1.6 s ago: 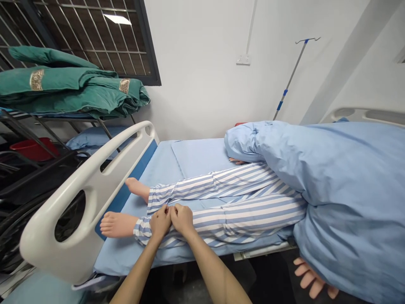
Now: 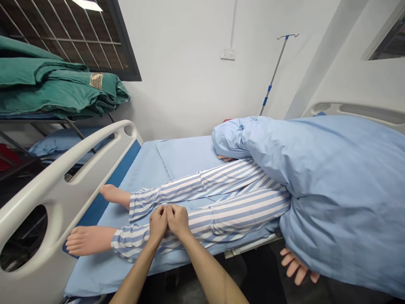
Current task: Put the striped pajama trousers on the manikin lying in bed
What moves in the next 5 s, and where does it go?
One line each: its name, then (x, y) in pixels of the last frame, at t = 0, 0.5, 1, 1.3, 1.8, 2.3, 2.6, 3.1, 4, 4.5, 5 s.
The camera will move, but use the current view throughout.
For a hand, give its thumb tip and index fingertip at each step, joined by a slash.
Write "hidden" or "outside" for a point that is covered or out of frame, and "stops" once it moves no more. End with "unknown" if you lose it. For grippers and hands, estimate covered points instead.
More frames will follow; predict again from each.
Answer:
left hand: (167, 207)/(166, 214) (169, 205)/(171, 212) (172, 209)/(172, 216) (174, 209)/(172, 216) (179, 200)/(178, 208) (180, 202)/(180, 212) (176, 203)/(176, 213) (170, 205)/(171, 213) (176, 205)/(175, 213) (166, 205)/(166, 214) (171, 207)/(169, 215)
right hand: (169, 205)/(165, 217) (172, 205)/(167, 216) (169, 206)/(170, 215) (175, 207)/(175, 217) (183, 201)/(179, 212) (183, 202)/(180, 213) (179, 202)/(175, 214) (175, 204)/(170, 212) (184, 215)/(181, 215) (172, 219)/(171, 218) (178, 210)/(178, 214)

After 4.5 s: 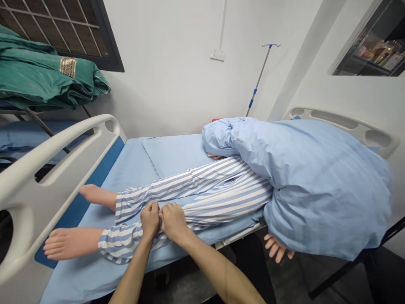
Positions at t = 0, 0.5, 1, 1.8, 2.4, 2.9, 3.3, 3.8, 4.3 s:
left hand: (158, 204)/(158, 213) (163, 206)/(161, 214) (178, 192)/(175, 201) (183, 207)/(185, 210) (188, 195)/(188, 205) (193, 191)/(193, 200) (194, 192)/(194, 201) stops
right hand: (164, 217)/(163, 216) (170, 208)/(171, 212) (181, 196)/(183, 207) (181, 203)/(185, 209) (192, 194)/(192, 205) (197, 190)/(196, 200) (202, 184)/(204, 195) (198, 193)/(196, 202) (197, 192)/(196, 201)

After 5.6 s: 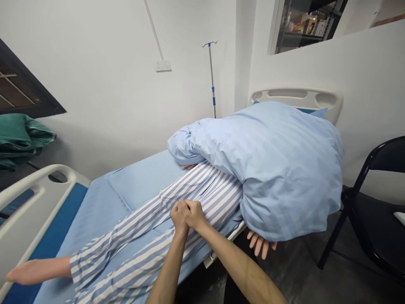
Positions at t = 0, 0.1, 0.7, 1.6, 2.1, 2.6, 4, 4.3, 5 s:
left hand: (182, 202)/(181, 212) (187, 204)/(188, 214) (188, 206)/(190, 216) (193, 194)/(196, 201) (200, 197)/(203, 202) (203, 197)/(207, 203) (213, 189)/(217, 192) (214, 188)/(218, 192) (218, 186)/(222, 188)
right hand: (182, 203)/(184, 215) (188, 202)/(189, 214) (181, 192)/(190, 201) (198, 191)/(202, 201) (197, 189)/(205, 197) (207, 188)/(213, 195) (215, 182)/(222, 190) (216, 181)/(223, 189) (215, 177)/(223, 185)

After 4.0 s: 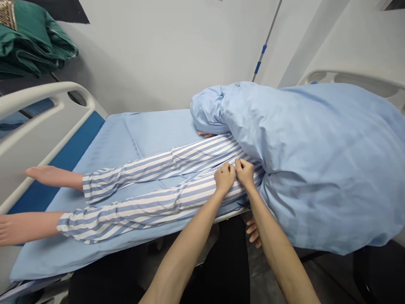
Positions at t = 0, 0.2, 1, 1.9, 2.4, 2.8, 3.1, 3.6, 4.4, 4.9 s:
left hand: (229, 165)/(232, 170) (230, 165)/(233, 170) (236, 165)/(238, 168) (120, 173)/(119, 184) (98, 200)/(106, 205) (100, 204)/(106, 205) unknown
right hand: (236, 159)/(240, 170) (238, 158)/(242, 169) (239, 154)/(245, 166) (246, 164)/(248, 171) (210, 158)/(215, 166) (89, 199)/(95, 209) (100, 198)/(103, 206) (106, 191)/(104, 202) (108, 193)/(114, 204) (113, 187)/(117, 200)

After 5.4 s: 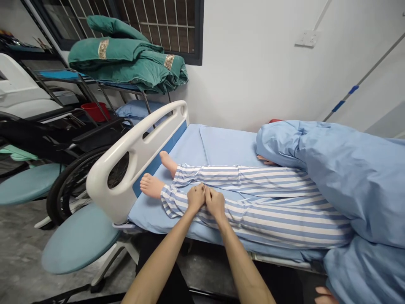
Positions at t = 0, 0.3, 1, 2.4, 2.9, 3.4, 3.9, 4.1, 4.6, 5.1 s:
left hand: (204, 187)/(204, 192) (208, 181)/(204, 188) (211, 186)/(213, 192) (223, 187)/(225, 194) (228, 190)/(228, 200) (235, 189)/(236, 200) (235, 189)/(237, 200) (237, 189)/(236, 200) (244, 186)/(245, 198) (246, 191)/(247, 199)
right hand: (207, 187)/(203, 197) (211, 185)/(209, 196) (215, 181)/(214, 194) (231, 179)/(232, 193) (234, 187)/(232, 198) (242, 187)/(240, 198) (242, 185)/(243, 197) (244, 187)/(244, 199) (249, 187)/(248, 198) (251, 185)/(255, 197)

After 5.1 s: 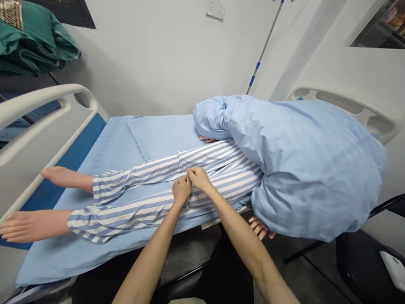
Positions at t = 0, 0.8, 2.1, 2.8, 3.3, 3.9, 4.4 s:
left hand: (187, 176)/(191, 183) (196, 170)/(198, 180) (205, 168)/(207, 177) (207, 174)/(209, 183) (213, 165)/(215, 176) (217, 172)/(220, 179) (217, 172)/(219, 182)
right hand: (187, 169)/(192, 179) (202, 167)/(201, 178) (210, 165)/(211, 175) (211, 165)/(215, 175) (220, 163)/(221, 174) (220, 159)/(225, 170) (224, 163)/(228, 173)

